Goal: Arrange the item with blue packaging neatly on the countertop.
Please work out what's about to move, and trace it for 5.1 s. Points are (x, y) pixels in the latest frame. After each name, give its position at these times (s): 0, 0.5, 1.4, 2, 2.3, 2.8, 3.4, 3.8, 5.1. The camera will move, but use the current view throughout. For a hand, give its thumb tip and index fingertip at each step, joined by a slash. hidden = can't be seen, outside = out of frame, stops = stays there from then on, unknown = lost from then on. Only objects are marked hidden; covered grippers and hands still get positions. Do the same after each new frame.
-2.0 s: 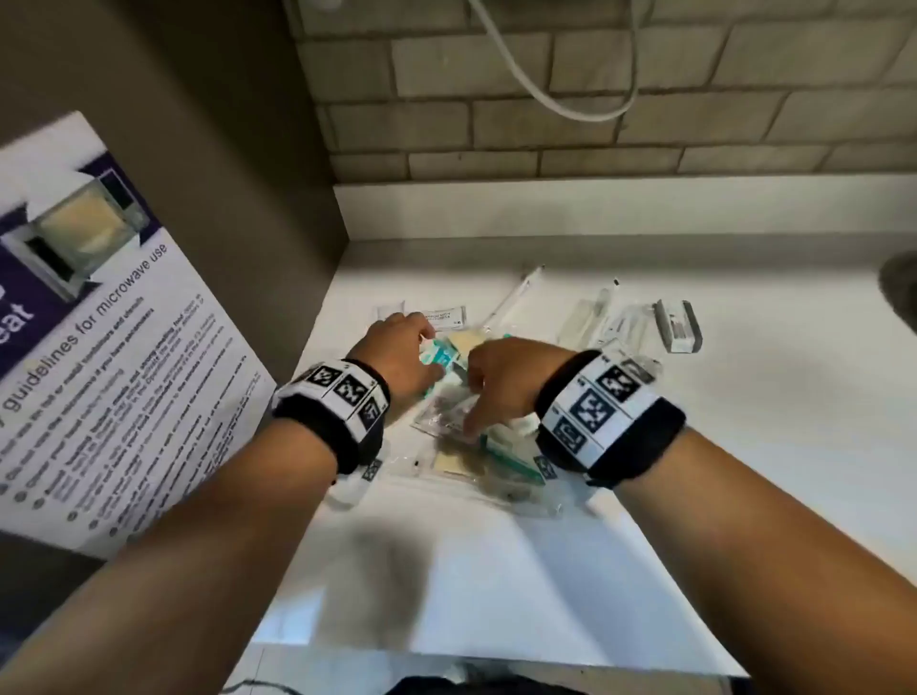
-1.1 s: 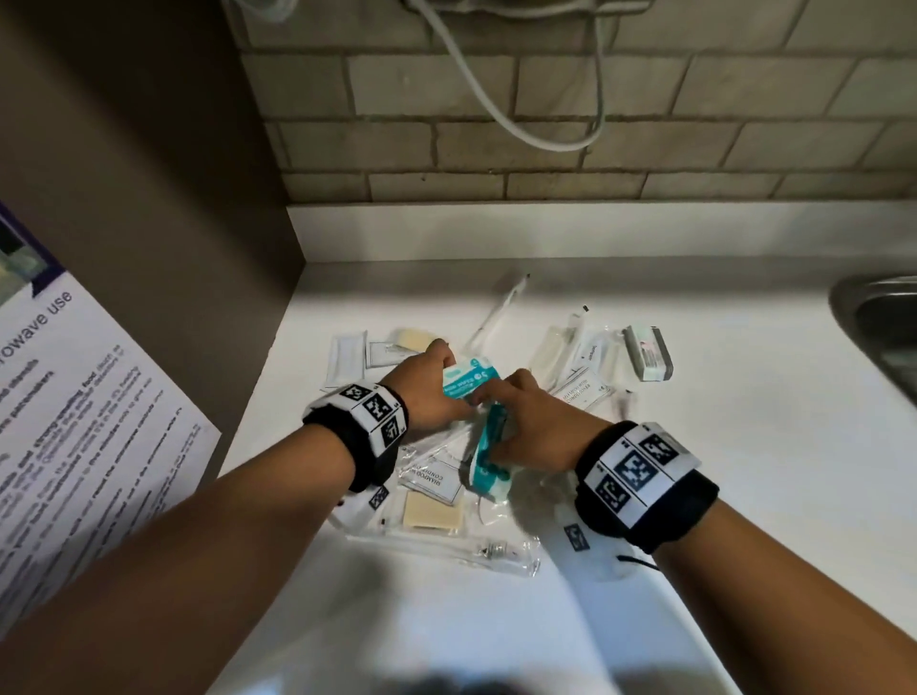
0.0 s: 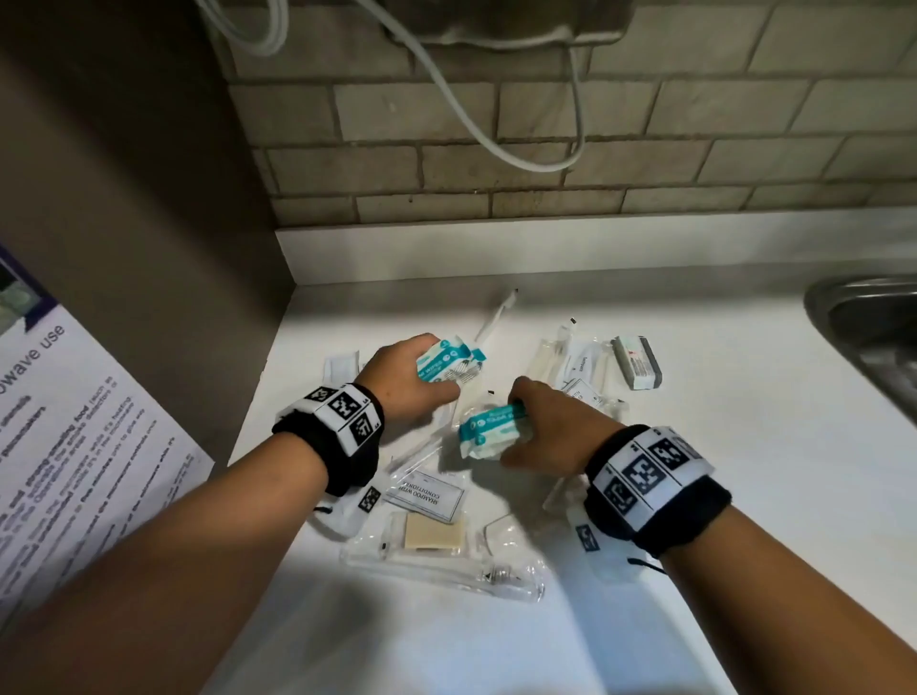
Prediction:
teal and white packet: (446, 360) (561, 324) (605, 322) (588, 323) (583, 325) (586, 319) (609, 321) (620, 340) (648, 327)
teal and white packet: (461, 367) (587, 326) (632, 330) (613, 330) (605, 335) (607, 330) (630, 333) (638, 354) (663, 366)
teal and white packet: (636, 361) (636, 361) (639, 364) (615, 350) (627, 354) (631, 354) (653, 373) (672, 372) (655, 397)
teal and white packet: (491, 430) (605, 387) (672, 426) stops
left hand: (458, 391)/(450, 372) (584, 351)/(566, 339) (625, 350)/(604, 326) (606, 350)/(590, 329) (601, 352)/(584, 331) (604, 347)/(589, 326) (626, 353)/(617, 333) (639, 382)/(633, 355) (635, 316)/(633, 312)
right hand: (499, 462)/(505, 414) (610, 413)/(618, 376) (663, 392)/(654, 355) (628, 360)/(642, 342) (662, 325)/(671, 319) (648, 325)/(655, 340) (673, 404)/(658, 378) (701, 411)/(718, 385) (684, 399)/(676, 379)

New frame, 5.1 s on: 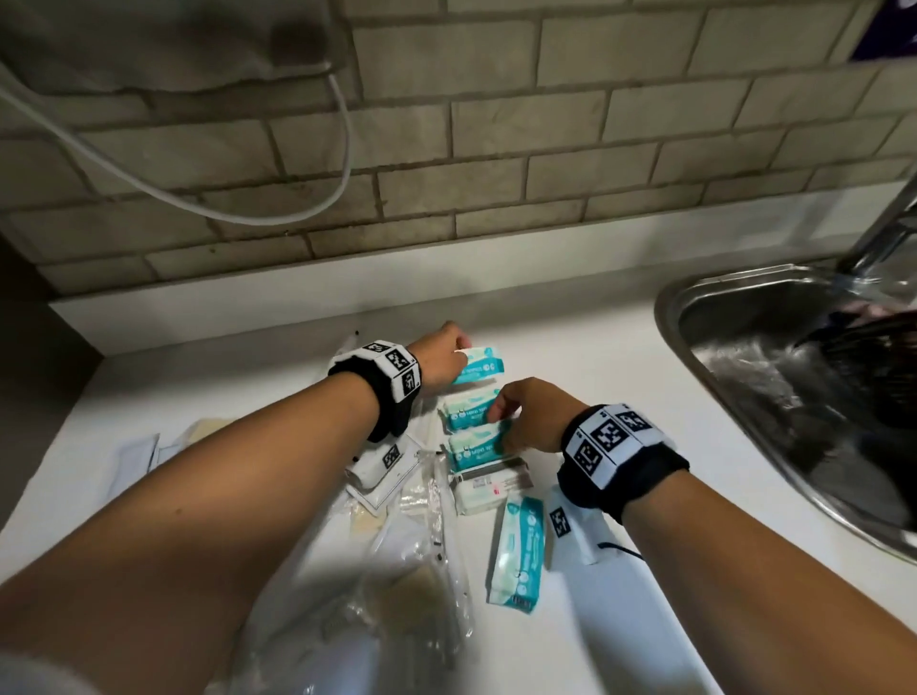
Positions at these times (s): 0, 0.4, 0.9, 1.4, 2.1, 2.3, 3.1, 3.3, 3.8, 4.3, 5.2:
teal and white packet: (477, 364) (474, 386) (483, 384) (474, 388) (474, 388) (474, 388) (474, 388) (485, 382) (481, 379) (467, 380) (463, 381)
teal and white packet: (479, 446) (478, 447) (475, 445) (502, 445) (502, 445) (502, 445) (493, 439) (489, 438) (486, 436) stops
teal and white packet: (491, 487) (491, 487) (491, 487) (500, 485) (512, 497) (510, 494) (494, 492) (491, 487) (488, 471) stops
teal and white packet: (517, 552) (517, 552) (517, 552) (517, 563) (510, 570) (508, 564) (496, 539) (493, 531) (492, 509) (504, 506) (504, 506)
left hand: (461, 355)/(465, 348) (468, 374)/(470, 369) (481, 385)/(482, 372) (488, 506)/(487, 462) (524, 534)/(515, 475) (521, 536)/(519, 478) (486, 439)/(481, 423) (487, 424)/(481, 365) (492, 422)/(468, 373) (451, 408)/(440, 408) (457, 409)/(442, 395)
right hand: (503, 446)/(493, 426) (491, 446)/(508, 409) (490, 441)/(509, 414) (511, 561)/(534, 531) (526, 602)/(522, 542) (531, 598)/(524, 537) (526, 562)/(532, 520) (524, 548)/(530, 511) (520, 527)/(516, 473) (485, 375)/(487, 350) (488, 379)/(488, 373)

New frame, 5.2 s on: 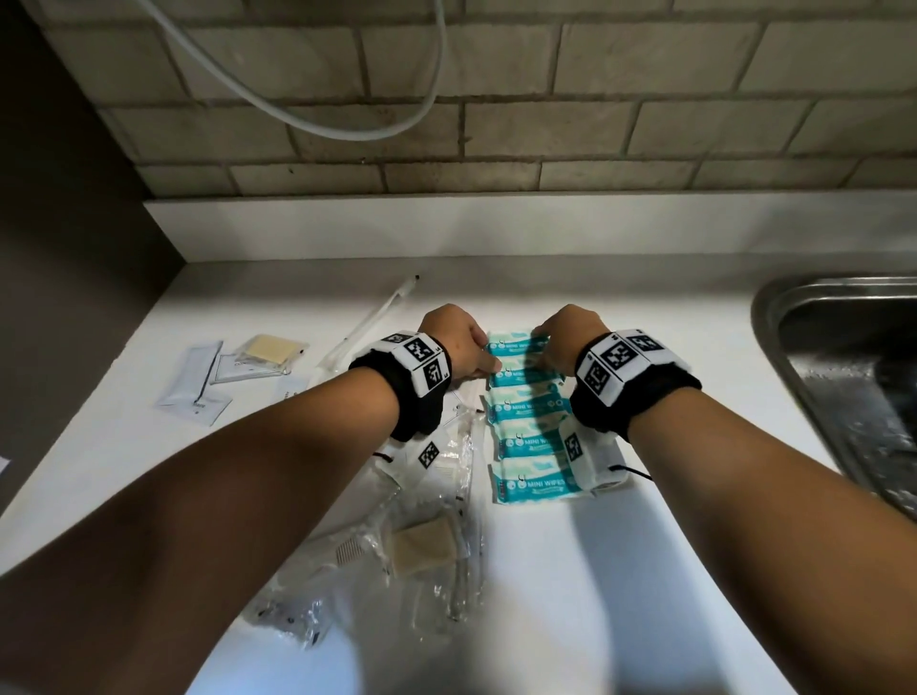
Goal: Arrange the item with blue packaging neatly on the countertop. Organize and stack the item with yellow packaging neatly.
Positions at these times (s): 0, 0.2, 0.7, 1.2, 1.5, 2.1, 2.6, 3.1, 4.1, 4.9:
teal and white packet: (527, 440) (527, 440) (527, 440) (527, 440) (527, 440) (526, 444) (523, 443) hidden hidden (553, 423)
teal and white packet: (536, 480) (536, 480) (536, 480) (536, 480) (536, 480) (540, 483) (539, 486) (516, 498) stops
yellow bar in clear wrapper: (424, 545) (424, 545) (424, 545) (424, 545) (424, 545) (424, 545) (424, 545) (424, 545) (398, 453) (316, 437)
left hand: (506, 371)/(492, 354) (505, 370)/(492, 352) (503, 407)/(496, 410) (509, 410)/(498, 406) (505, 410)/(496, 406) (518, 434)/(512, 381) (523, 432)/(516, 376) (448, 391)/(455, 361) (310, 421)/(311, 398) (270, 375)/(274, 344)
right hand: (544, 346)/(545, 340) (545, 347)/(541, 340) (548, 416)/(565, 399) (559, 412)/(567, 404) (555, 412)/(565, 402) (547, 485)/(553, 423) (537, 481)/(550, 427) (467, 495)/(469, 434) (399, 482)/(411, 429) (296, 476)/(309, 417)

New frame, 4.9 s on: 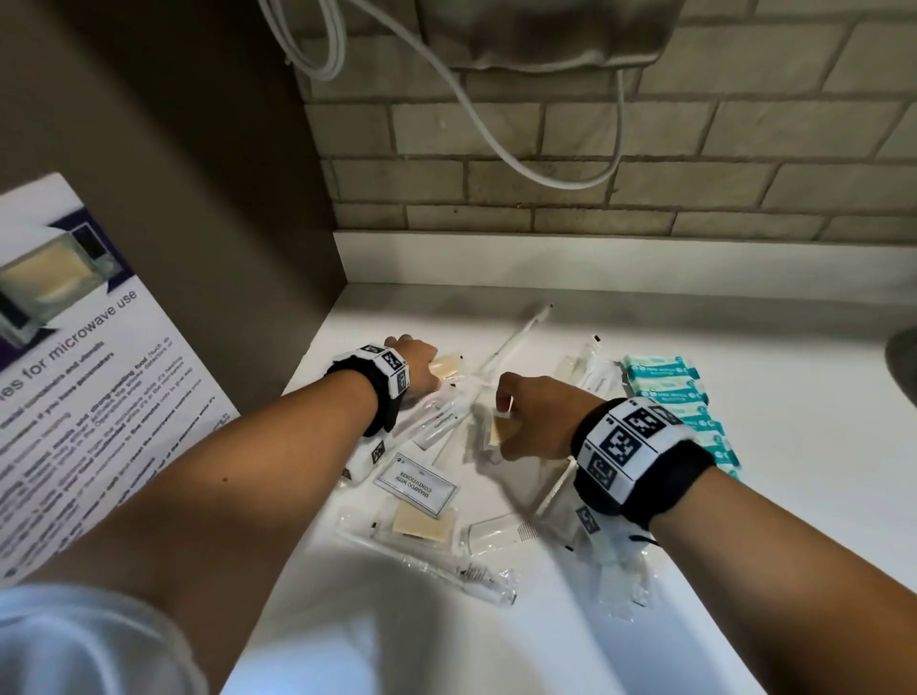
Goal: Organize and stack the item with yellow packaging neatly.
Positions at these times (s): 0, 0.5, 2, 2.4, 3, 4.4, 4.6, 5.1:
yellow bar in clear wrapper: (446, 367) (434, 383) (426, 488) (425, 460) (513, 426) (461, 360) (416, 351) (335, 346)
yellow bar in clear wrapper: (423, 523) (423, 523) (433, 496) (426, 465) (513, 430) (464, 365) (418, 355) (338, 351)
yellow bar in clear wrapper: (502, 428) (509, 416) (466, 455) (439, 453) (518, 422) (464, 358) (420, 348) (341, 343)
yellow bar in clear wrapper: hidden hidden hidden hidden hidden (512, 407) (450, 418) (348, 467)
left hand: (435, 378)/(432, 353) (433, 409)/(429, 390) (425, 505)/(423, 483) (412, 446)/(433, 429) (509, 406)/(508, 382) (453, 343)/(458, 326) (403, 336)/(409, 318) (317, 338)/(319, 314)
right hand: (499, 456)/(500, 409) (504, 443)/(510, 404) (461, 491)/(455, 440) (441, 469)/(435, 438) (570, 439)/(573, 404) (540, 415)/(533, 416) (459, 426)/(475, 428) (369, 481)/(350, 440)

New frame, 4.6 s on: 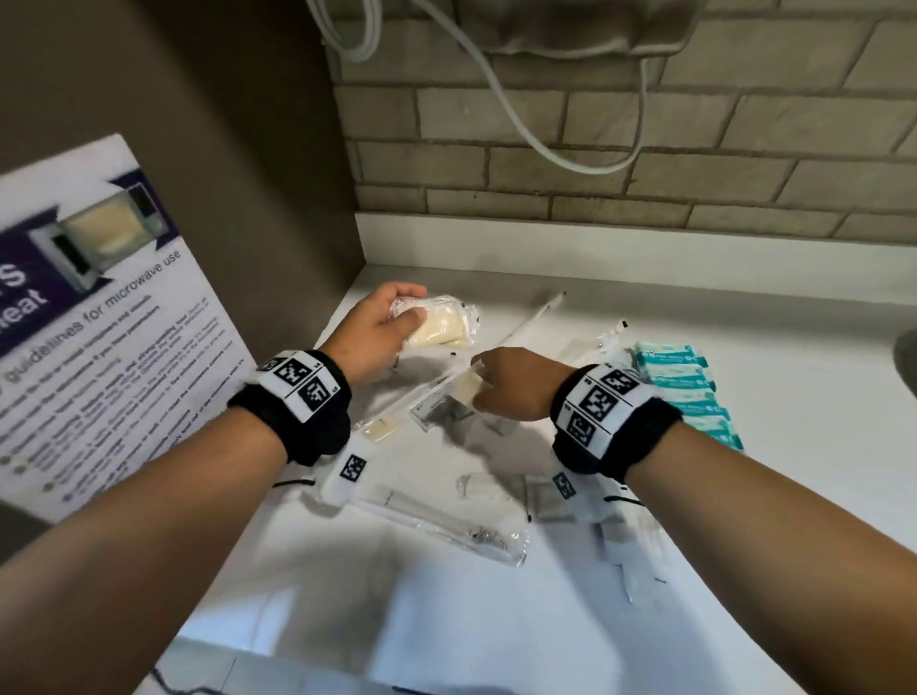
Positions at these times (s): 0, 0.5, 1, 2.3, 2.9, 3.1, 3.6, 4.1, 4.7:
yellow bar in clear wrapper: (436, 324) (359, 316) (365, 312) (429, 364) (464, 363) (486, 378) (499, 372) (525, 429) (525, 438)
yellow bar in clear wrapper: (437, 328) (362, 321) (367, 317) (428, 368) (463, 367) (486, 380) (499, 376) (525, 433) (525, 441)
yellow bar in clear wrapper: (438, 322) (362, 314) (368, 311) (430, 361) (466, 361) (489, 376) (501, 372) (525, 427) (525, 437)
yellow bar in clear wrapper: (466, 387) (366, 433) (375, 435) (463, 315) (493, 332) (503, 338) (504, 366) (527, 420) (526, 431)
yellow bar in clear wrapper: (380, 427) (372, 441) (364, 445) (444, 339) (485, 366) (499, 374) (502, 370) (525, 424) (526, 434)
left hand: (424, 309)/(430, 292) (342, 307)/(344, 285) (341, 303)/(350, 287) (425, 337)/(442, 339) (467, 310)/(485, 343) (499, 364)/(506, 350) (506, 342)/(522, 345) (518, 439)/(522, 421) (523, 462)/(517, 424)
right hand: (474, 396)/(489, 398) (384, 447)/(367, 410) (379, 451)/(354, 423) (463, 340)/(474, 323) (490, 363)/(508, 335) (505, 362)/(520, 335) (501, 379)/(510, 328) (535, 453)/(535, 430) (525, 459)/(530, 445)

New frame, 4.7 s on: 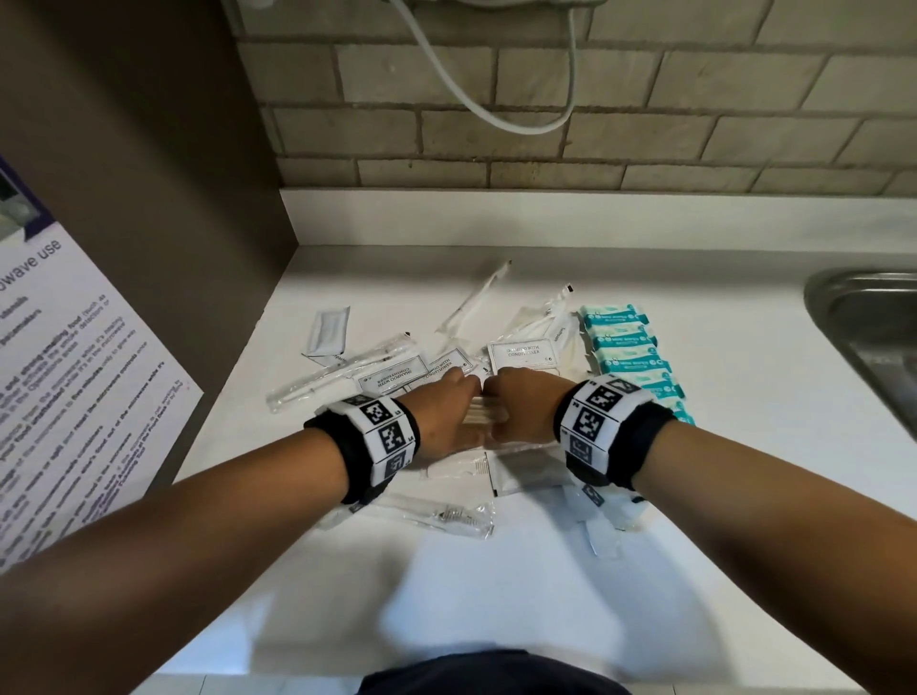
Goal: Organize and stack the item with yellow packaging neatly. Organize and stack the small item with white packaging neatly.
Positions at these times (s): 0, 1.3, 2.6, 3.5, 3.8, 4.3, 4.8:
yellow bar in clear wrapper: (484, 411) (486, 416) (749, 330) (732, 324) stops
yellow bar in clear wrapper: (484, 414) (486, 419) (748, 333) (732, 327) stops
yellow bar in clear wrapper: (484, 410) (486, 414) (749, 330) (732, 324) stops
yellow bar in clear wrapper: (484, 404) (486, 409) (749, 327) (733, 322) stops
yellow bar in clear wrapper: (484, 407) (486, 411) (749, 328) (733, 323) stops
left hand: (484, 435)/(475, 398) (480, 440)/(472, 402) (732, 339)/(696, 317) (711, 327)/(696, 320) (707, 329)/(683, 328) (709, 312)/(686, 310) (534, 378)/(510, 343)
right hand: (486, 432)/(489, 417) (487, 437)/(488, 420) (754, 345)/(757, 320) (729, 332)/(745, 331) (730, 334)/(739, 335) (723, 323)/(725, 299) (565, 480)/(534, 440)

